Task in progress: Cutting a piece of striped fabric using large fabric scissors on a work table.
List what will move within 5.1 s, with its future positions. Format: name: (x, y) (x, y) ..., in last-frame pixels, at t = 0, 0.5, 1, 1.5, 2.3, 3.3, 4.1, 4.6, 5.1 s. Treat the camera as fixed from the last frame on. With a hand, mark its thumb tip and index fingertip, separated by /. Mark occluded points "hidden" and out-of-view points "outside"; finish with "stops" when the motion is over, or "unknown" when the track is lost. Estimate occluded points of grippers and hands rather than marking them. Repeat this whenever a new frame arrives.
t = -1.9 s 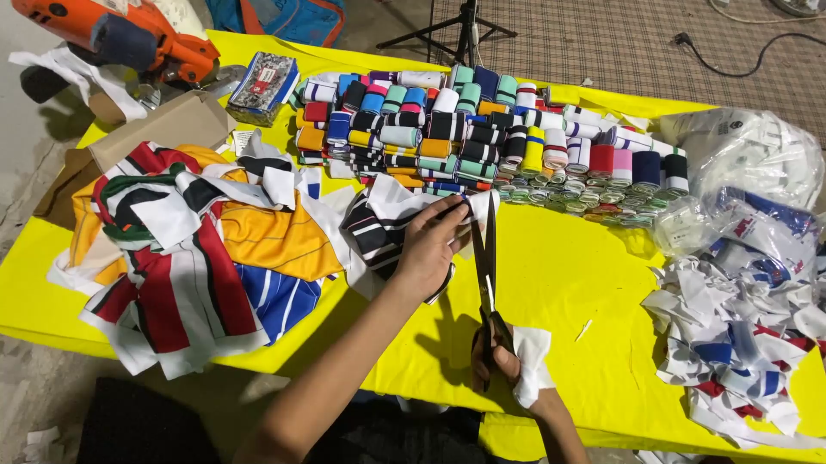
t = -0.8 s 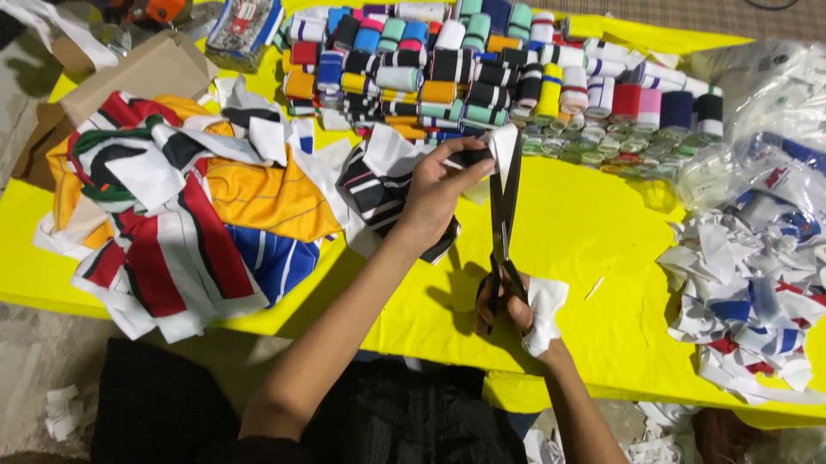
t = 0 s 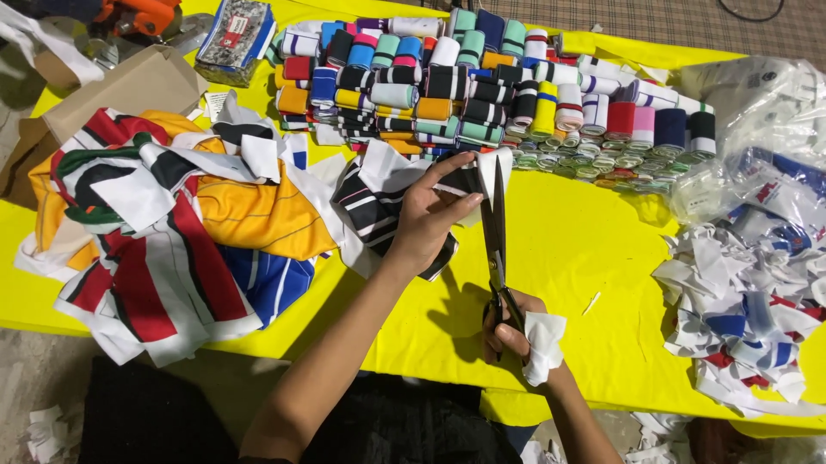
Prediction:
left hand: (477, 199)/(472, 155) (484, 204)/(474, 157) (483, 206)/(475, 157) (484, 208)/(475, 159) (486, 210)/(477, 161) (486, 209)/(477, 159) (490, 216)/(479, 160) stops

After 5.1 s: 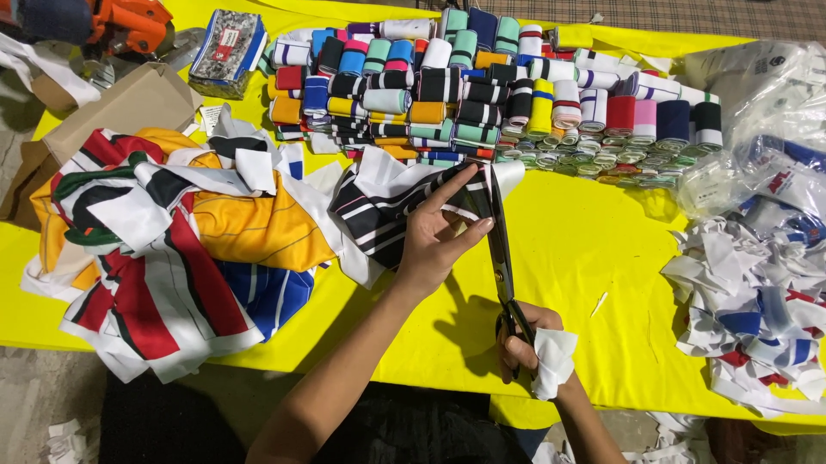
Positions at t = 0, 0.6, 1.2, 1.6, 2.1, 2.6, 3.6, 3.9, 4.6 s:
large black fabric scissors: (503, 276) (502, 275) (505, 275) (505, 274) (508, 274) (512, 270) (511, 278) (536, 283) (565, 221)
black fabric piece with white stripes: (396, 206) (396, 206) (398, 206) (398, 206) (401, 207) (405, 204) (403, 208) (399, 212) (418, 215)
left hand: (487, 226)/(476, 168) (488, 225)/(476, 168) (492, 230)/(482, 171) (493, 232)/(482, 174) (497, 238)/(489, 180) (502, 245)/(497, 187) (455, 199)/(442, 170) (455, 215)/(428, 172) (437, 222)/(373, 171)
right hand: (508, 342)/(510, 347) (498, 334)/(505, 345) (499, 332)/(509, 345) (497, 345)/(516, 344) (498, 329)/(512, 340) (513, 334)/(511, 341) (550, 352)/(516, 357) (549, 363)/(531, 349) (498, 263)/(512, 269)

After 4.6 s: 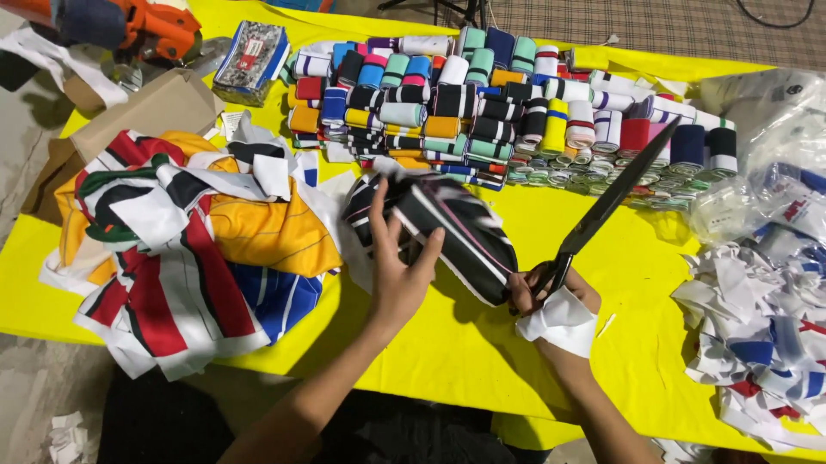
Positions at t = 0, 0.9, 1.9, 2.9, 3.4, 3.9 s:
large black fabric scissors: (576, 241) (581, 233) (546, 237) (512, 273) (504, 287) (504, 275)
black fabric piece with white stripes: (429, 228) (428, 229) (421, 227) (419, 218) (408, 204) (410, 206)
left hand: (447, 237)/(386, 183) (472, 264)/(468, 225) (488, 277)/(497, 252) (483, 235)/(480, 196) (459, 182)/(457, 154) (467, 206)/(461, 163)
right hand: (506, 280)/(520, 287) (507, 272)/(523, 275) (494, 298)/(511, 289) (528, 335)/(507, 341) (536, 355)/(508, 369) (535, 342)/(512, 351)

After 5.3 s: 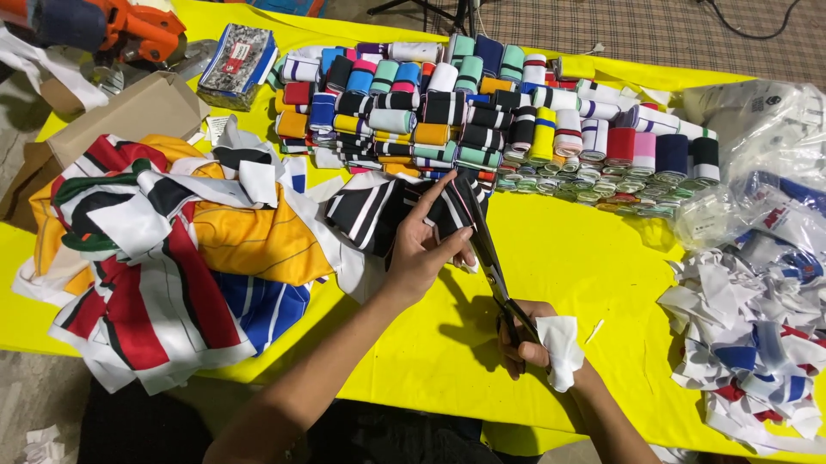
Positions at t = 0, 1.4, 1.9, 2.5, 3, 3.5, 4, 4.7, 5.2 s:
left hand: (470, 234)/(453, 173) (468, 229)/(453, 172) (467, 231)/(452, 171) (467, 231)/(454, 172) (468, 232)/(454, 172) (463, 224)/(452, 167) (452, 216)/(428, 183) (448, 220)/(461, 204) (455, 223)/(447, 187)

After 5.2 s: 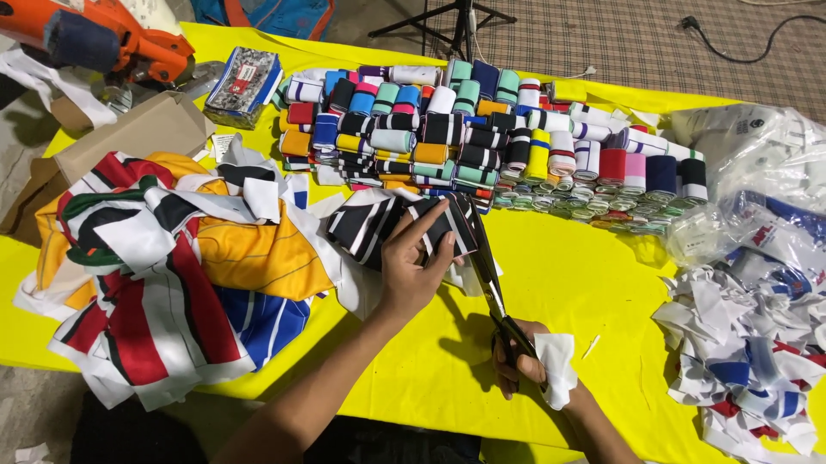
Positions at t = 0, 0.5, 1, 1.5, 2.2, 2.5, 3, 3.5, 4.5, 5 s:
left hand: (453, 239)/(445, 204) (470, 252)/(450, 203) (472, 256)/(453, 204) (472, 256)/(452, 203) (473, 255)/(453, 202) (473, 257)/(452, 203) (473, 256)/(453, 203) (477, 259)/(451, 202) (468, 245)/(435, 196) (471, 251)/(437, 196)

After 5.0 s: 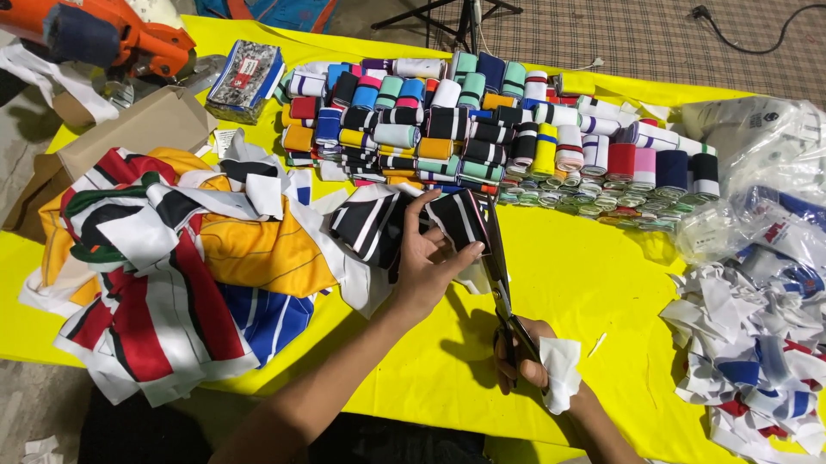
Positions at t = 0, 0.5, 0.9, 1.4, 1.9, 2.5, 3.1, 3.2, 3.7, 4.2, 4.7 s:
left hand: (476, 250)/(440, 193) (477, 250)/(442, 196) (478, 251)/(442, 197) (477, 253)/(443, 197) (477, 252)/(443, 197) (477, 251)/(443, 195) (465, 237)/(448, 188) (470, 242)/(451, 192) (477, 249)/(454, 192) stops
right hand: (526, 368)/(504, 361) (522, 369)/(504, 359) (519, 366)/(505, 361) (514, 364)/(504, 361) (510, 361)/(505, 361) (502, 368)/(516, 360) (513, 365)/(508, 363) (517, 367)/(508, 364) (522, 366)/(507, 359) (515, 364)/(507, 361) (522, 368)/(508, 362)

